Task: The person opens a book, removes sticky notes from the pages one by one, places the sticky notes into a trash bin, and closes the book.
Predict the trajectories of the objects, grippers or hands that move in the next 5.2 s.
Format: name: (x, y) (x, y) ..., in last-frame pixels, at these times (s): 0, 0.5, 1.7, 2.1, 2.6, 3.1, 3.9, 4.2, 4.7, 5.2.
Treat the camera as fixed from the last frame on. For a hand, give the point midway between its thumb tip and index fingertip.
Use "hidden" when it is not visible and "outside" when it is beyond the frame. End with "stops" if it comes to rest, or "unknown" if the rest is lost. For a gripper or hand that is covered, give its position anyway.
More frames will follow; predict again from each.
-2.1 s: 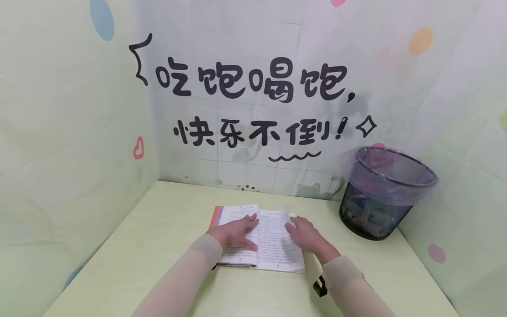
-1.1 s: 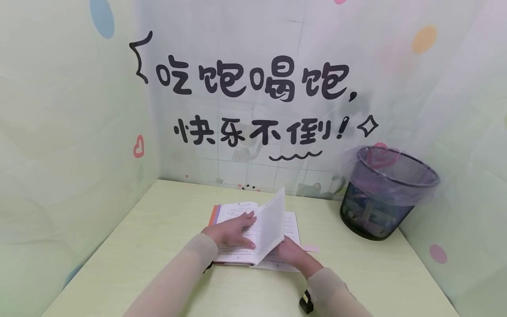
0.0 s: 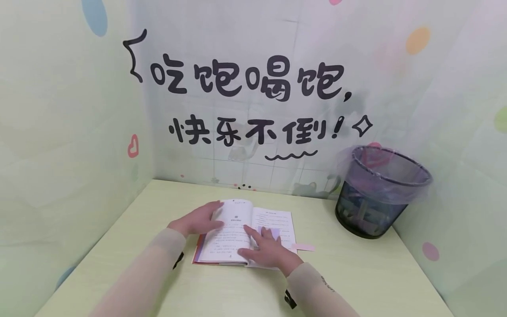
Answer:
purple square sticky note: (269, 235) (269, 235) (270, 237) (270, 237) (270, 237) (270, 237) (319, 183) (347, 161) (377, 165) hidden
left hand: (218, 214) (243, 229) unknown

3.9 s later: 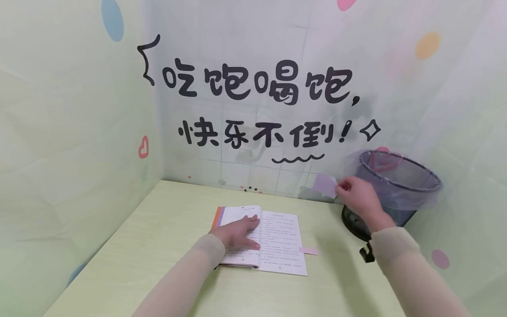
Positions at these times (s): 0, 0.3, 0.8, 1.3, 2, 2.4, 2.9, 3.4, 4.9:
purple square sticky note: (326, 186) (355, 164) (385, 170) hidden hidden hidden hidden hidden hidden
narrow pink sticky tab: (308, 250) (308, 250) (308, 250) (308, 250) (308, 250) (308, 250) (307, 249) (312, 250) (368, 173)
right hand: (330, 189) (360, 169) (393, 170) (368, 174) (310, 226) (301, 249) (302, 250) (311, 252) (367, 181)

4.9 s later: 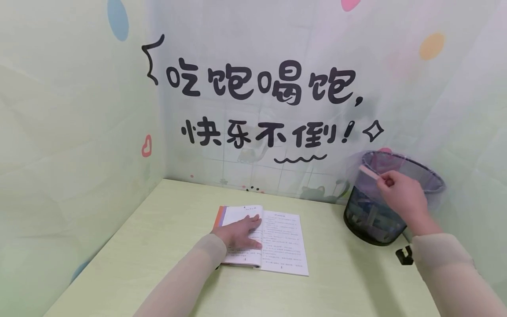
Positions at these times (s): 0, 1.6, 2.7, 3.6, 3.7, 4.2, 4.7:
orange paperback book: (262, 240) (262, 240) (231, 233) (248, 240) (251, 241) (266, 244) (273, 244)
left hand: (255, 232) (186, 214) (210, 218) (229, 238) (231, 237) (243, 243) (250, 247)
right hand: (370, 181) (337, 228) (309, 237) (305, 245) (305, 246) (294, 250) (293, 253)

